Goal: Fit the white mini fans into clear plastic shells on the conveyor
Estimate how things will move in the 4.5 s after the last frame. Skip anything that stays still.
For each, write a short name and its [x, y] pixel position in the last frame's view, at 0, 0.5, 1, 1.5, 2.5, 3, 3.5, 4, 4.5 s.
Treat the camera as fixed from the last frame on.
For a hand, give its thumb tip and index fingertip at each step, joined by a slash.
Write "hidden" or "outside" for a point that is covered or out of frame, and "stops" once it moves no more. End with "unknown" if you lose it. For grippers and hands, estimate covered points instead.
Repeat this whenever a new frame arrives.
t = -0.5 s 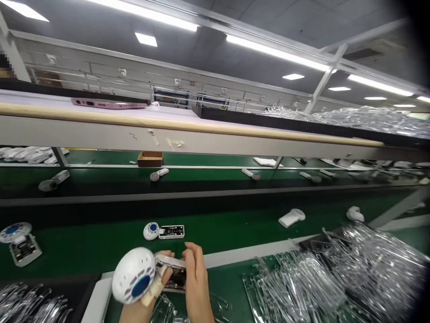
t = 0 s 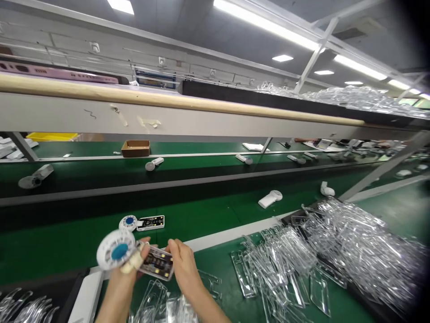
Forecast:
white mini fan: [134, 256] outside stops
white mini fan: [142, 223] [142, 223] [118, 218] [149, 251] [159, 289] [154, 237] [75, 242] stops
white mini fan: [86, 299] [86, 299] [86, 299] [86, 299] [86, 299] [86, 299] outside outside [87, 315]
clear plastic shell: [157, 263] [36, 285] outside stops
clear plastic shell: [210, 285] [192, 281] [204, 262] [166, 258] [175, 278] [168, 244] [127, 248] [75, 252] [75, 252]
clear plastic shell: hidden hidden hidden hidden hidden hidden [146, 294] [148, 300] [123, 304]
left hand: [144, 241]/[143, 238] [109, 219]/[96, 223] [127, 212]/[113, 207] [158, 215]/[152, 216] [175, 277]/[166, 255] [167, 225]/[164, 225] outside/[92, 306] outside/[73, 307] [76, 287]/[80, 298]
right hand: [178, 238]/[171, 255] [191, 268]/[192, 273] [210, 268]/[204, 256] [168, 260]/[172, 235] [199, 232]/[182, 251] [186, 225]/[177, 238] [155, 314]/[142, 310] [172, 307]/[161, 310] outside/[136, 274]

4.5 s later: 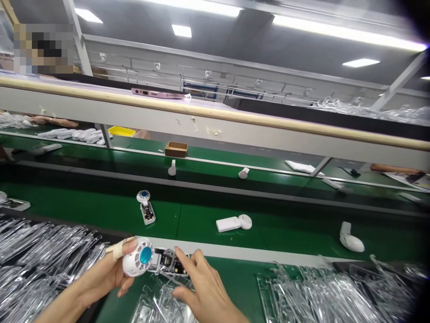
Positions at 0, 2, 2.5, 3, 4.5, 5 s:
white mini fan: [151, 258] [158, 197] [144, 204] [144, 204] hidden hidden
white mini fan: [234, 223] [234, 223] [195, 211] [209, 224] [210, 225] [196, 220]
clear plastic shell: [171, 264] hidden [143, 210] [143, 210] hidden hidden
clear plastic shell: hidden hidden hidden [208, 243] [219, 236] [199, 227]
left hand: [139, 240]/[138, 250] [171, 206]/[167, 198] [197, 220]/[198, 208] [186, 214]/[192, 214] [197, 219]/[196, 219] [208, 280]/[210, 276]

